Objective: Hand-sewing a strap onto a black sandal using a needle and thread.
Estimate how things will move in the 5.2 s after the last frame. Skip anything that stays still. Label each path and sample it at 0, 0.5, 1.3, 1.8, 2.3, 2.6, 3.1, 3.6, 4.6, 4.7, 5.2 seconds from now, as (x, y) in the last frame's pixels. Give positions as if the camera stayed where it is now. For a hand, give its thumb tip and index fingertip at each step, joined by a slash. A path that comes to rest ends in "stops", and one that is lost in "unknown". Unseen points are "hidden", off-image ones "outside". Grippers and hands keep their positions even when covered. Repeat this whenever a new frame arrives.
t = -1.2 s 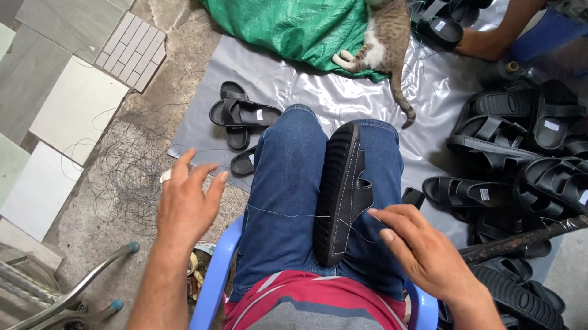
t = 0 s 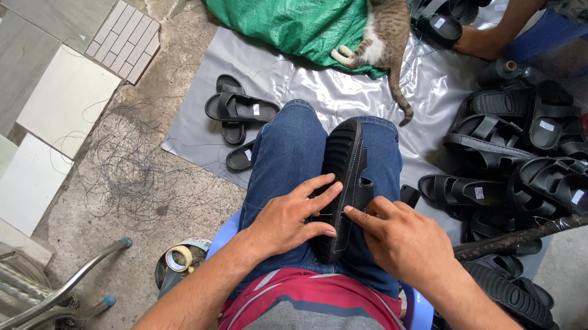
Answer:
black sandal with white stitching: (344, 191) (342, 189) (349, 201) (347, 200) (348, 198) (351, 198) (353, 199) (351, 197) stops
sewing awl needle: (345, 212) (343, 211) (345, 221) (350, 222) (363, 219) hidden hidden hidden (376, 221) (378, 223) (365, 219)
thin white thread: (325, 215) (325, 215) (335, 226) (341, 227) (353, 226) (372, 232) (362, 234) (371, 243) hidden hidden (304, 218)
left hand: (334, 234)/(341, 185) (336, 232)/(341, 185) (326, 230)/(328, 222) (330, 228)/(341, 226) (328, 224)/(357, 208) (358, 247)/(363, 211) (353, 238)/(355, 239) (344, 248)/(347, 244) (338, 251)/(343, 205) (332, 235)/(344, 207) (256, 166)/(248, 182)
right hand: (364, 230)/(347, 209) (360, 219)/(347, 209) (361, 235)/(356, 219) (362, 234)/(352, 219) (397, 250)/(373, 217) (410, 252)/(390, 221) (373, 239)/(376, 247) (421, 234)/(426, 251) (363, 217)/(362, 210) (364, 217)/(363, 213) (386, 243)/(368, 219)

